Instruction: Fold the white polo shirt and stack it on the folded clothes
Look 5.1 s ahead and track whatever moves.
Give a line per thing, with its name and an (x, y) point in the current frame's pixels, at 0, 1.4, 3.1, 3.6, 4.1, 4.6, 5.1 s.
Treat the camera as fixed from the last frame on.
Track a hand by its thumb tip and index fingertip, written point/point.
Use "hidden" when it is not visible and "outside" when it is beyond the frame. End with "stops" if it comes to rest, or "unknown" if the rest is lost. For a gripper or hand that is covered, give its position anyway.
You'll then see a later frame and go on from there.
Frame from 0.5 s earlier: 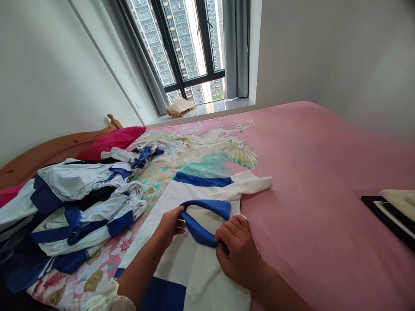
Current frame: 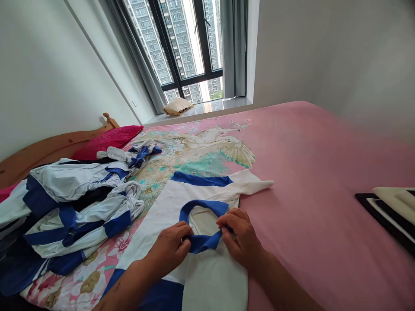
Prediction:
white polo shirt with blue trim: (189, 242) (190, 240) (223, 254) (213, 260) (215, 246) (214, 252) (226, 263)
left hand: (188, 240)/(194, 246) (215, 238)/(216, 240) outside/(362, 296) outside unknown

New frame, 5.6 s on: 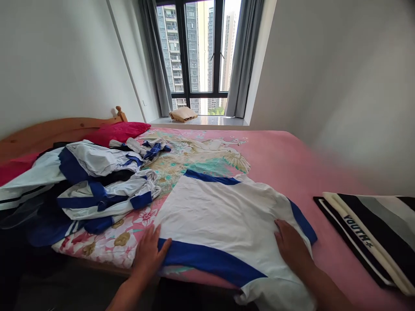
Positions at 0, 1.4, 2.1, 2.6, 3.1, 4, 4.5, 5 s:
white polo shirt with blue trim: (227, 225) (222, 222) (219, 213) (219, 210) (220, 210) (218, 210) (220, 207) (221, 206)
left hand: (165, 241)/(157, 228) (167, 236)/(167, 226) unknown
right hand: (276, 234)/(275, 224) (267, 197)/(264, 197) (250, 172)/(252, 173) (242, 173)/(244, 167) (241, 193)/(239, 185) (246, 189)/(246, 181) (245, 190)/(243, 182) (241, 188)/(240, 185)

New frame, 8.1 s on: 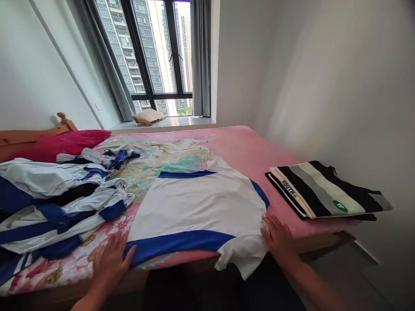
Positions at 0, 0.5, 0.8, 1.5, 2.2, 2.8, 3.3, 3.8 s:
right hand: (261, 228)/(259, 217) (231, 260)/(222, 248) (210, 255)/(205, 237) (229, 257)/(218, 255) (204, 232)/(205, 217) (269, 267)/(268, 257) (259, 250)/(255, 246) (274, 269)/(258, 261)

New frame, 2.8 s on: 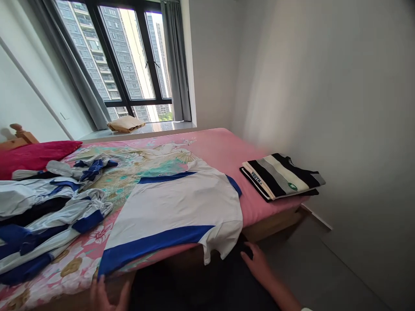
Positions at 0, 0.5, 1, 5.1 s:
white polo shirt with blue trim: (178, 210) (178, 206) (181, 205) (181, 197)
left hand: (129, 284)/(112, 268) (208, 259)/(200, 248) (218, 251)/(219, 251) unknown
right hand: (244, 249)/(244, 241) (234, 236)/(232, 234) (242, 246)/(231, 244) (232, 200)/(235, 199)

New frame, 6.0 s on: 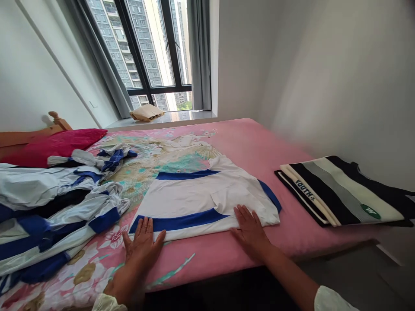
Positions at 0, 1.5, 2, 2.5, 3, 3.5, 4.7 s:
left hand: (163, 230)/(155, 217) (217, 214)/(218, 207) (231, 225)/(233, 210) (228, 230)/(229, 213) (227, 232)/(229, 214) stops
right hand: (233, 229)/(235, 210) (280, 222)/(280, 210) (281, 217)/(278, 211) (249, 213)/(246, 207) (240, 182)/(242, 185) (223, 189)/(211, 186) (227, 202)/(223, 192)

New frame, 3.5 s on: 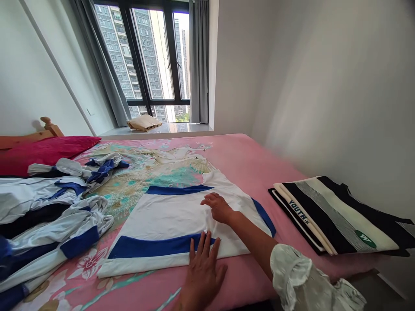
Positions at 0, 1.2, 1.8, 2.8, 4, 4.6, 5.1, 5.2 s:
white polo shirt with blue trim: (191, 221) (190, 218) (190, 220) (192, 220) (190, 217) (190, 228) (192, 233) (191, 233)
left hand: (218, 262)/(220, 239) (216, 260)/(218, 237) (217, 263)/(219, 238) (152, 189)/(146, 187) (147, 189)/(148, 186) (132, 224)/(137, 222) (119, 239)/(126, 234) (129, 238)/(133, 233)
right hand: (215, 209)/(203, 205) (219, 224)/(216, 212) (215, 230)/(216, 214) (215, 183)/(213, 180) (223, 170)/(223, 170) (237, 202)/(236, 203) (238, 243)/(237, 245) (229, 236)/(228, 238)

